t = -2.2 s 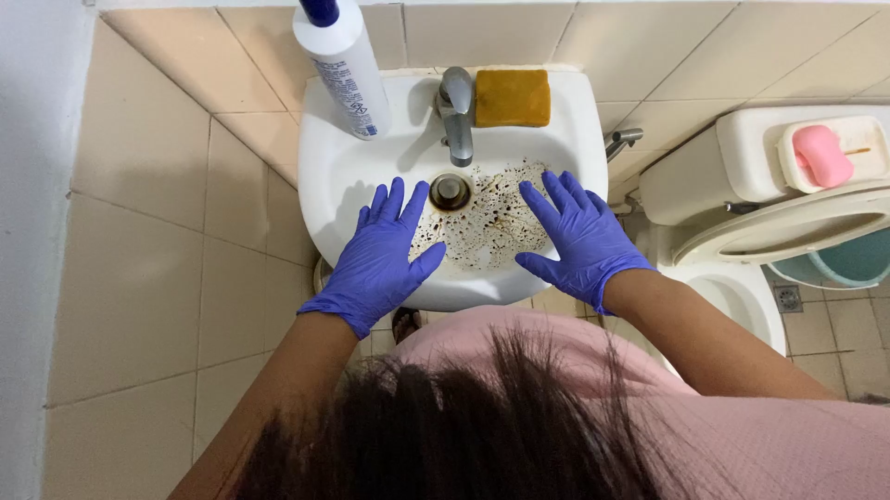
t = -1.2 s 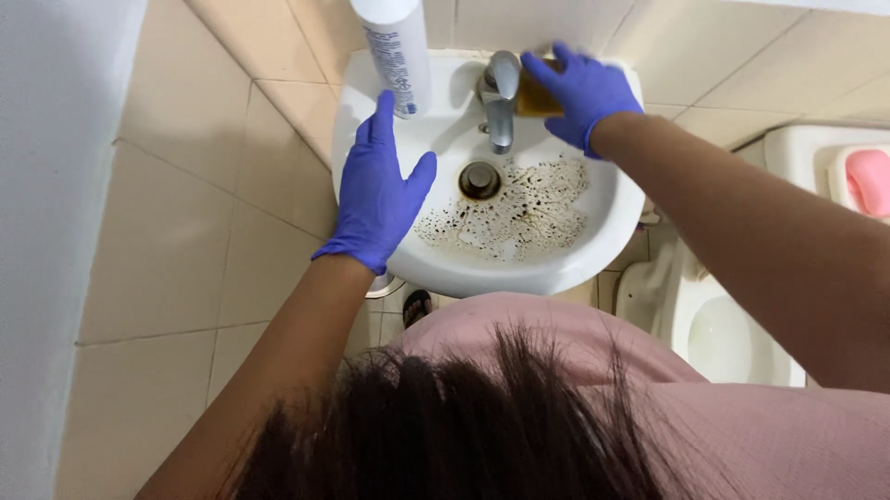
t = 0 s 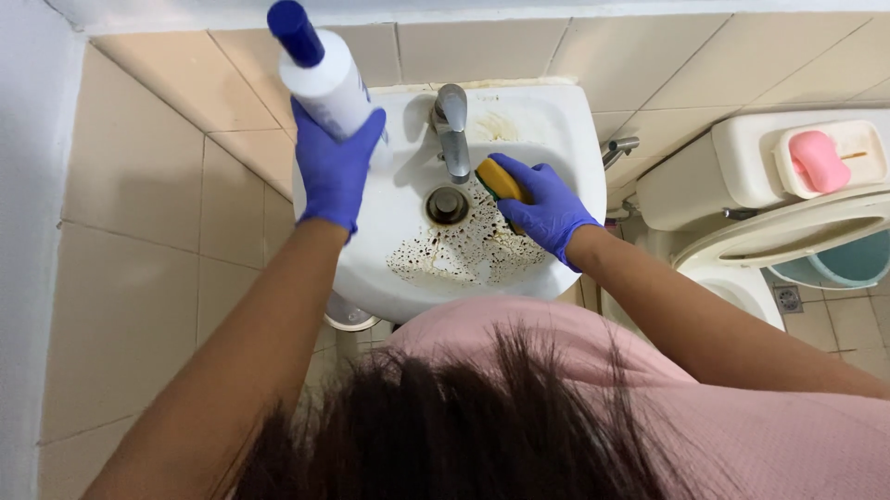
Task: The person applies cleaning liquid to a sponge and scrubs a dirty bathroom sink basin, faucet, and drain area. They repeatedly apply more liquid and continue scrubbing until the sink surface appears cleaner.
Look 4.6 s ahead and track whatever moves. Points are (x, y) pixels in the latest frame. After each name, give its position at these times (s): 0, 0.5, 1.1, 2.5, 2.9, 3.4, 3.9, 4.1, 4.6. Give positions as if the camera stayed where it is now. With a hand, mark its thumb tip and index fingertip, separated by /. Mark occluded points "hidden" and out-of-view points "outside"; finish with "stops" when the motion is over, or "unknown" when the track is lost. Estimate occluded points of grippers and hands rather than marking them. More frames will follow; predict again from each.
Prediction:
white cleaner bottle with blue flip cap: (331, 86) (390, 194) (433, 227) (408, 260) (417, 256) (397, 233) (401, 230) (404, 217) (407, 148)
yellow and green sponge: (502, 185) (522, 187) (527, 161) (508, 197) (503, 187) (540, 189) (526, 187) (525, 188) (529, 175)
left hand: (380, 114)/(324, 83) (426, 227)/(373, 170) (461, 262)/(435, 192) (443, 283)/(437, 221) (442, 282)/(442, 212) (433, 254)/(404, 193) (430, 247)/(404, 185) (434, 250)/(415, 181) (424, 190)/(445, 125)
right hand: (502, 202)/(490, 159) (523, 210)/(507, 152) (494, 176)/(497, 141) (497, 198)/(482, 172) (497, 174)/(482, 166) (543, 158)/(528, 170) (532, 164)/(516, 172) (526, 167)/(509, 174) (535, 152)/(504, 143)

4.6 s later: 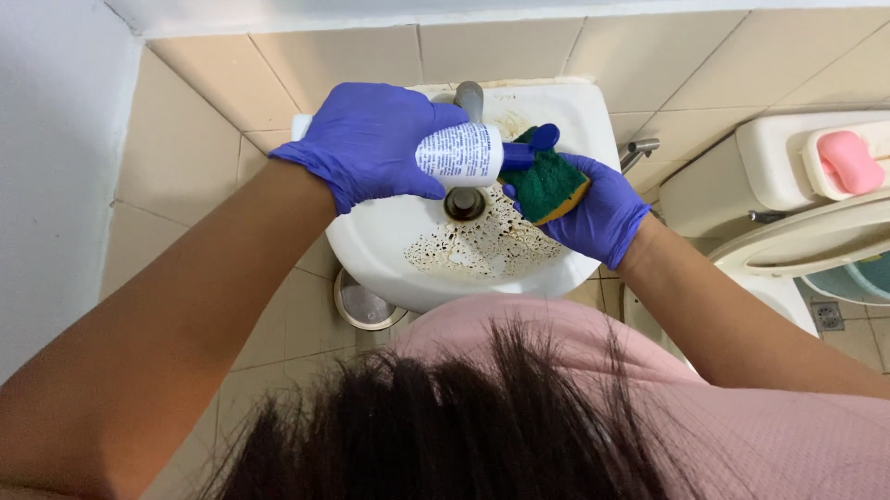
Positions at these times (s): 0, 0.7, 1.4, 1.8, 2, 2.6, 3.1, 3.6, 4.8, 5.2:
white cleaner bottle with blue flip cap: (424, 153) (423, 163) (325, 93) (341, 90) (340, 93) (339, 93) (341, 91) (346, 92) (347, 90) (340, 81)
yellow and green sponge: (545, 181) (548, 162) (555, 162) (556, 114) (506, 124) (538, 127) (503, 117) (523, 115) (511, 114) (511, 106)
left hand: (440, 194)/(462, 131) (465, 194)/(443, 98) (362, 102)/(298, 59) (377, 106)/(317, 56) (380, 114)/(317, 61) (379, 117)/(318, 67) (380, 115)/(324, 66) (385, 119)/(327, 65) (388, 120)/(329, 67) (402, 101)/(316, 61)
right hand: (551, 158)/(520, 149) (563, 151)/(525, 134) (575, 151)/(536, 141) (542, 89)/(563, 105) (491, 143)/(487, 133) (525, 131)/(533, 142) (493, 119)/(504, 117) (528, 140)/(518, 107) (500, 116)/(509, 111) (513, 132)/(508, 111)

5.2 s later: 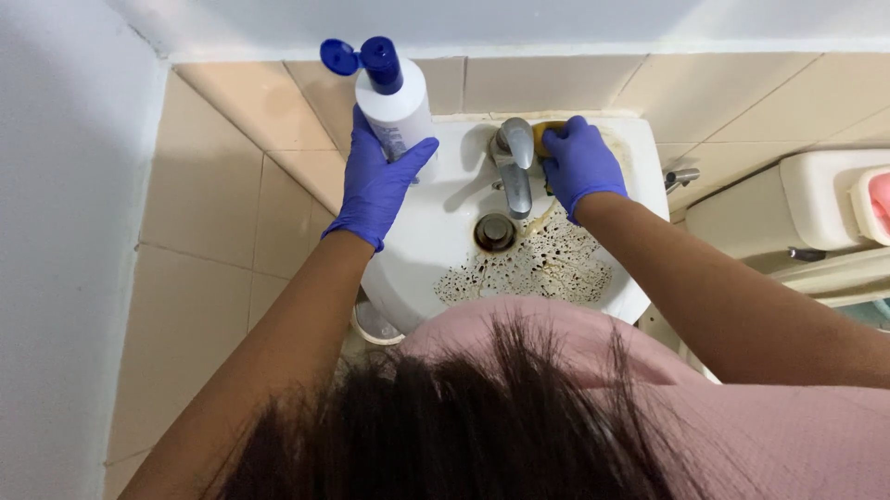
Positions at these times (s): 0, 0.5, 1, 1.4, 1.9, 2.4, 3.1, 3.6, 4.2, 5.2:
yellow and green sponge: (551, 139) (587, 144) (596, 154) (604, 168) (571, 152) (600, 160) (536, 157) (564, 140) (517, 147) (515, 131)
left hand: (454, 136)/(374, 94) (456, 135)/(378, 93) (434, 143)/(389, 96) (434, 143)/(388, 94) (428, 144)/(387, 100) (427, 146)/(384, 104) (428, 145)/(384, 101) (431, 147)/(384, 105) stops
right hand: (551, 164)/(547, 143) (597, 167)/(581, 147) (590, 164)/(594, 153) (611, 184)/(606, 175) (567, 166)/(573, 152) (602, 180)/(597, 154) (525, 167)/(536, 160) (563, 162)/(561, 139) (542, 158)/(510, 136) (538, 138)/(507, 121)

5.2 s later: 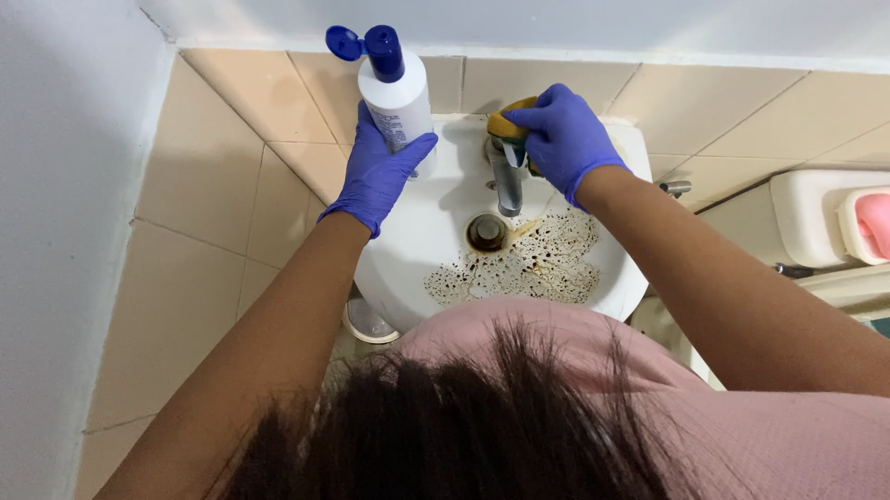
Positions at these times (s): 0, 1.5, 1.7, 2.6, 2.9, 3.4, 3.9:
yellow and green sponge: (512, 124) (501, 165) (499, 179) (502, 174) stops
left hand: (433, 139)/(385, 93) (431, 135)/(385, 90) (432, 134)/(388, 91) (454, 129)/(386, 95) (455, 134)/(387, 96) (437, 137)/(395, 92) (436, 137)/(394, 94)
right hand: (534, 131)/(505, 114) (524, 172)/(515, 173) (516, 177)/(491, 164) (511, 180)/(492, 173) (497, 166)/(523, 165) stops

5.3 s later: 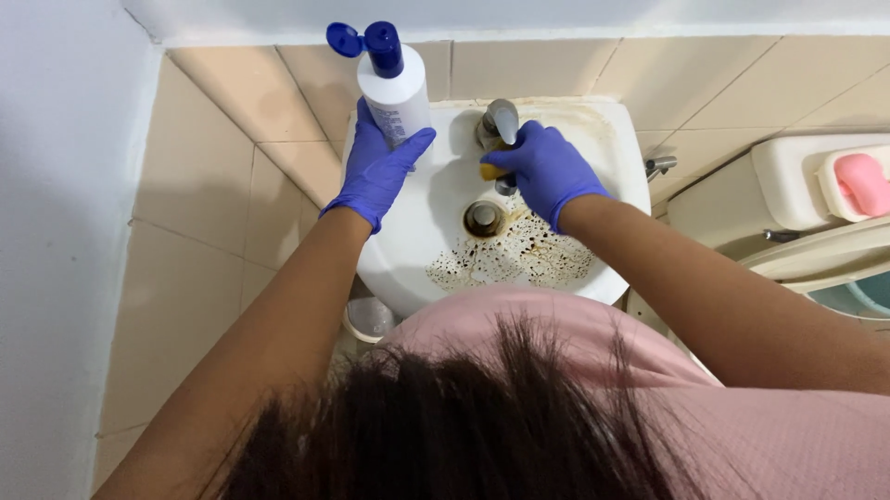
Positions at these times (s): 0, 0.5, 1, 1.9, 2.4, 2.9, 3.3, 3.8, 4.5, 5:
white cleaner bottle with blue flip cap: (396, 101) (395, 103) (395, 100) (397, 97) (404, 103) (410, 153) (419, 207) (416, 192) (393, 153) (383, 166)
yellow and green sponge: (495, 171) (495, 155) (504, 151) (548, 129) (536, 141) (564, 177) (541, 212) (542, 213) (520, 168) (462, 137)
left hand: (430, 132)/(392, 95) (430, 134)/(392, 95) (451, 126)/(380, 90) (432, 132)/(392, 93) (438, 136)/(402, 101) (435, 193)/(399, 142) (439, 239)/(422, 185) (425, 218)/(426, 166) (423, 179)/(394, 142) (412, 188)/(384, 141)
right hand: (488, 168)/(503, 162) (485, 144)/(514, 150) (510, 149)/(519, 153) (529, 126)/(546, 127) (525, 157)/(535, 139) (565, 157)/(556, 154) (537, 178)/(521, 180) (540, 190)/(515, 191) (525, 155)/(507, 135) (491, 156)/(473, 136)

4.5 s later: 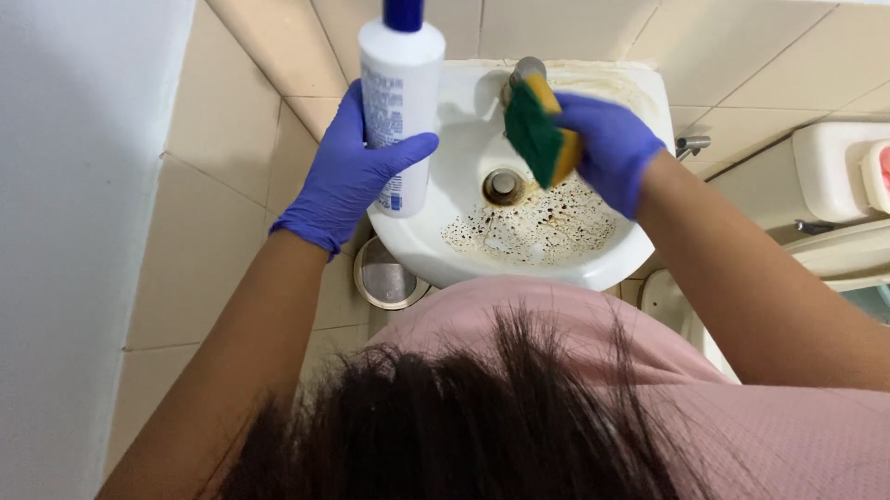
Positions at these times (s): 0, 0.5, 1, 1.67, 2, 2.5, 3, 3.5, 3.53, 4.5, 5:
white cleaner bottle with blue flip cap: (400, 111) (390, 125) (397, 141) (394, 155) (394, 156) (374, 143) (372, 143) (380, 148) (379, 149) (372, 138) (374, 148)
yellow and green sponge: (541, 132) (481, 95) (470, 109) (460, 107) (482, 102) (447, 126) (457, 107) (442, 119) stops
left hand: (432, 141)/(402, 98) (421, 151)/(393, 97) (415, 174)/(385, 107) (410, 190)/(372, 107) (409, 194)/(379, 109) (379, 165)/(348, 103) (381, 167)/(356, 102) (389, 173)/(364, 103) (389, 172)/(365, 104) (376, 128)/(363, 92) (374, 137)/(361, 103)
right hand: (547, 118)/(528, 94) (510, 117)/(492, 94) (472, 99)/(486, 104) (462, 102)/(474, 103) (481, 92)/(496, 98) (456, 134)/(455, 110) (451, 108)/(462, 98) (438, 119)/(451, 117) (435, 127)/(444, 123) (435, 118)/(445, 121) (423, 122)/(435, 126)

